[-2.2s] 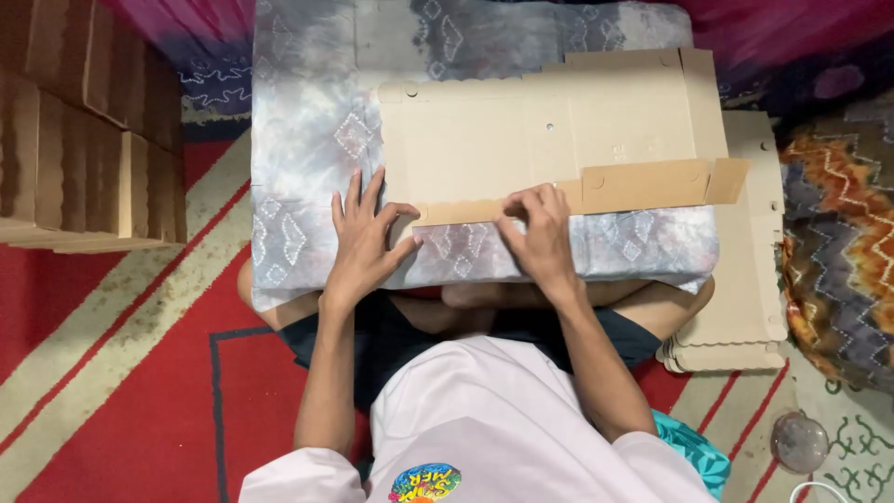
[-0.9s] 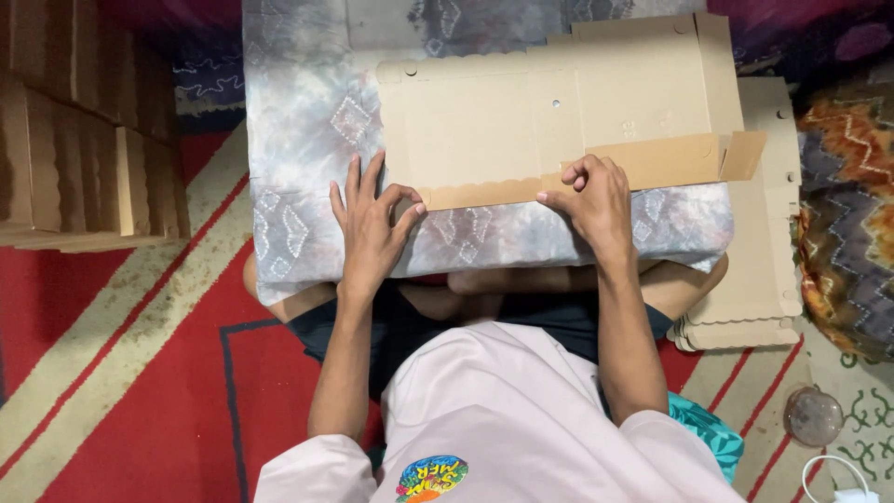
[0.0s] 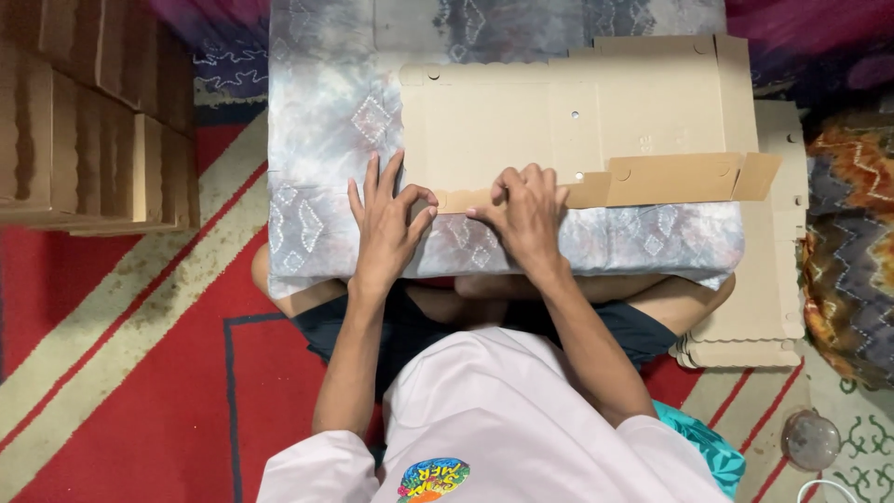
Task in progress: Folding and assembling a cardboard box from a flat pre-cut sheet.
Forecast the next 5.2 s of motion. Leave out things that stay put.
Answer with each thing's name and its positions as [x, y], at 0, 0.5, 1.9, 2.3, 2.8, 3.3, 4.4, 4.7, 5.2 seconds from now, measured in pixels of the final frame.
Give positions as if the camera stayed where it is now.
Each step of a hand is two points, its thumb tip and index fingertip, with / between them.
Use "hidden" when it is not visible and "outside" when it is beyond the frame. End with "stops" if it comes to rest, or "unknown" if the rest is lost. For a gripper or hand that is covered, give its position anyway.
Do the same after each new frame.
left hand: [437, 211]/[434, 206] [438, 218]/[436, 214] [420, 229]/[421, 224] [411, 232]/[422, 218] [418, 230]/[421, 217] [435, 224]/[423, 216] [414, 229]/[417, 219] [427, 226]/[418, 213] [423, 230]/[420, 217]
right hand: [471, 216]/[498, 201] [541, 210]/[581, 193] [423, 219]/[431, 210] [414, 231]/[432, 212] [430, 225]/[442, 210] [442, 222]/[461, 206] [452, 214]/[461, 211] stops

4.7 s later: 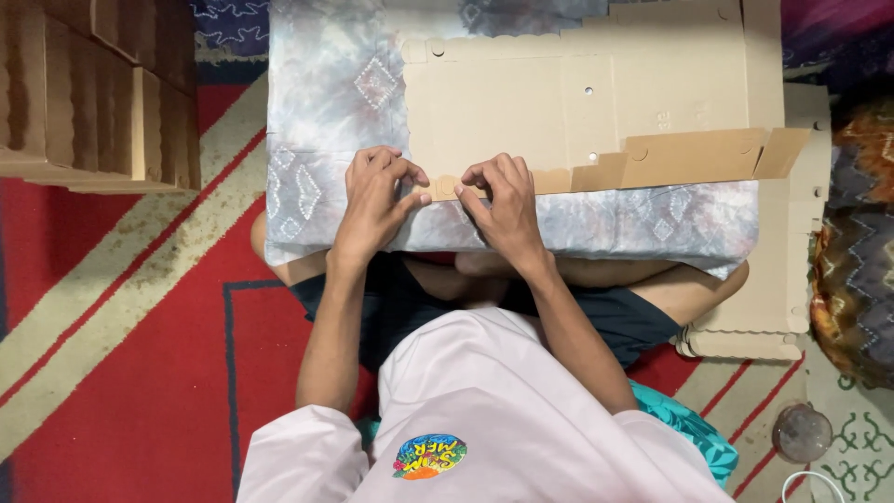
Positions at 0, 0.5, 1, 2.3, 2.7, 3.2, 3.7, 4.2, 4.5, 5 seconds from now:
right hand: [457, 188]/[467, 184] [456, 187]/[468, 184] [457, 187]/[469, 184] [444, 201]/[464, 181] [453, 200]/[465, 181] [452, 197]/[460, 180] [452, 192]/[462, 179] [432, 201]/[452, 180] [438, 200]/[455, 181] [461, 199]/[472, 185]

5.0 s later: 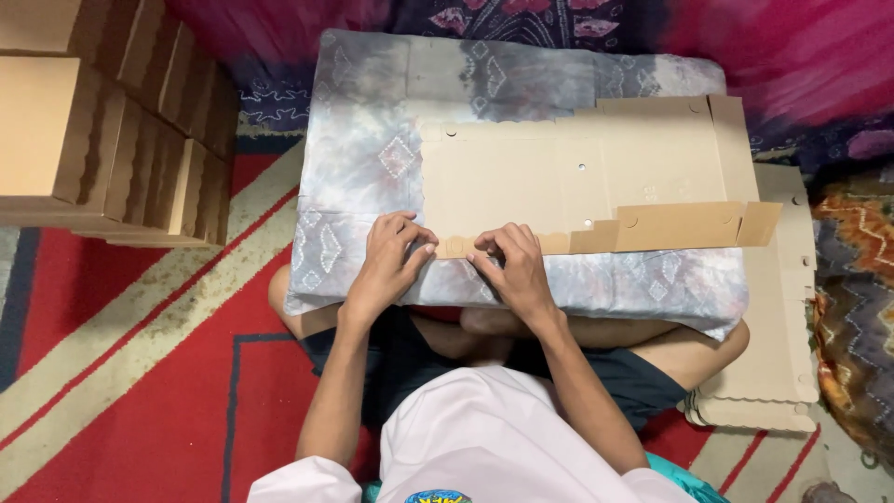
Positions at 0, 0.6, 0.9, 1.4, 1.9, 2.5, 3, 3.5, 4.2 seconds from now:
right hand: [468, 258]/[478, 246] [459, 252]/[469, 239] [429, 259]/[440, 238] [456, 250]/[463, 242] [454, 249]/[461, 242] [456, 248]/[462, 240] [454, 247]/[462, 240] [437, 265]/[459, 240] [456, 270]/[461, 242]

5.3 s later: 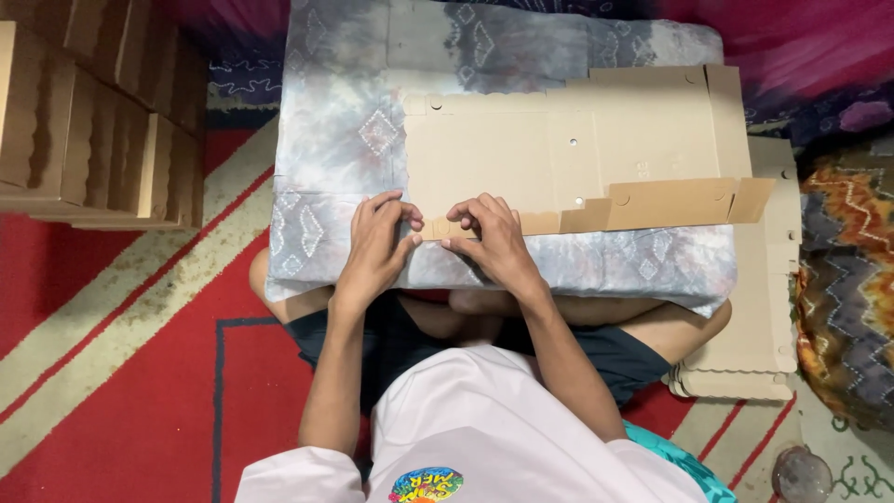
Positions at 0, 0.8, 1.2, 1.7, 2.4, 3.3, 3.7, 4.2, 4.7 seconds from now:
left hand: [417, 237]/[419, 223] [423, 231]/[421, 215] [418, 228]/[419, 214] [410, 237]/[419, 216] [435, 233]/[421, 206] [437, 234]/[425, 203] [432, 233]/[421, 206] [411, 235]/[424, 209] [422, 189]/[426, 166]
right hand: [446, 247]/[450, 220] [446, 246]/[450, 220] [435, 239]/[451, 220] [450, 240]/[464, 226] [452, 239]/[467, 223] [444, 233]/[465, 221] [443, 233]/[465, 221] [449, 235]/[467, 222] [574, 243]/[572, 237]

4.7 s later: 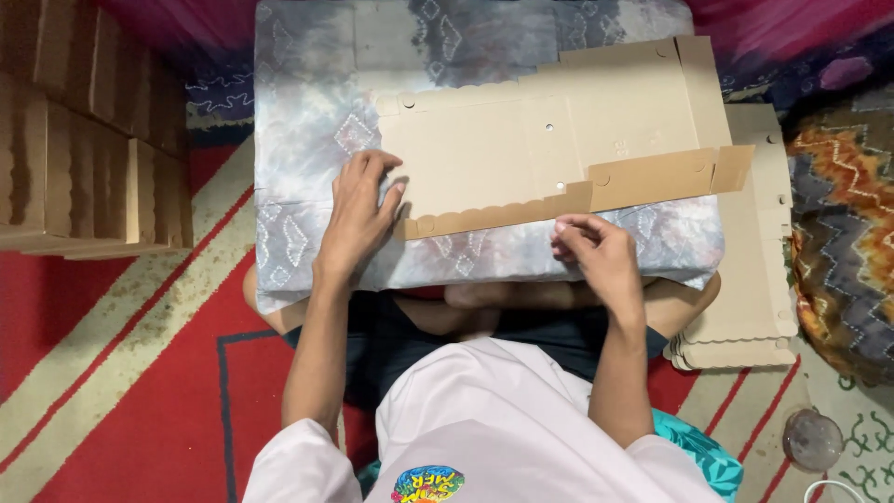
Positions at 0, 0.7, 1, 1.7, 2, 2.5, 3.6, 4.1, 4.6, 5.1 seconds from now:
pre-cut brown cardboard box sheet: [555, 145] [563, 147] [560, 152] [477, 127] [459, 110] [458, 109] [456, 83] [466, 94] stops
left hand: [400, 190]/[402, 167] [445, 128]/[433, 108] [431, 147]/[428, 140] [404, 247]/[388, 238] [417, 227]/[389, 238] [415, 213]/[390, 228] [416, 181]/[394, 197] [414, 185]/[392, 165] [445, 219]/[433, 226] [441, 218]/[420, 217]
right hand: [557, 230]/[556, 223] [646, 206]/[635, 202] [607, 203]/[614, 191] [538, 112]/[537, 106] [516, 73]/[517, 74] [511, 91]/[522, 61] [523, 52]/[526, 39] [549, 174]/[556, 143] [555, 220]/[554, 215] [524, 211]/[530, 196]

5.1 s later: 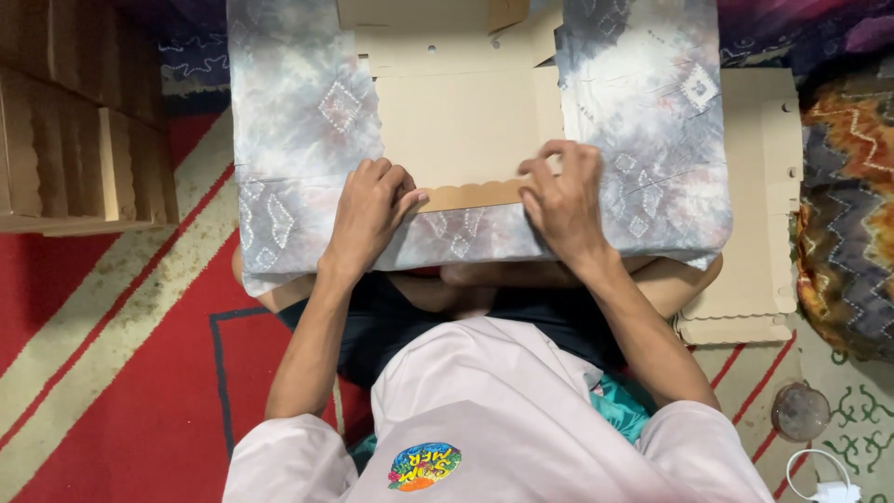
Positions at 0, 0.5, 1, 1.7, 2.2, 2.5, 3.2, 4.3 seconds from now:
left hand: [430, 196]/[407, 195] [409, 194]/[398, 180] [417, 212]/[409, 208] stops
right hand: [519, 188]/[525, 172] [439, 201]/[462, 197] [421, 214]/[439, 200] [529, 201]/[553, 187] [449, 211]/[460, 200] [420, 212]/[442, 194] [538, 202]/[559, 182] [440, 209]/[461, 192]

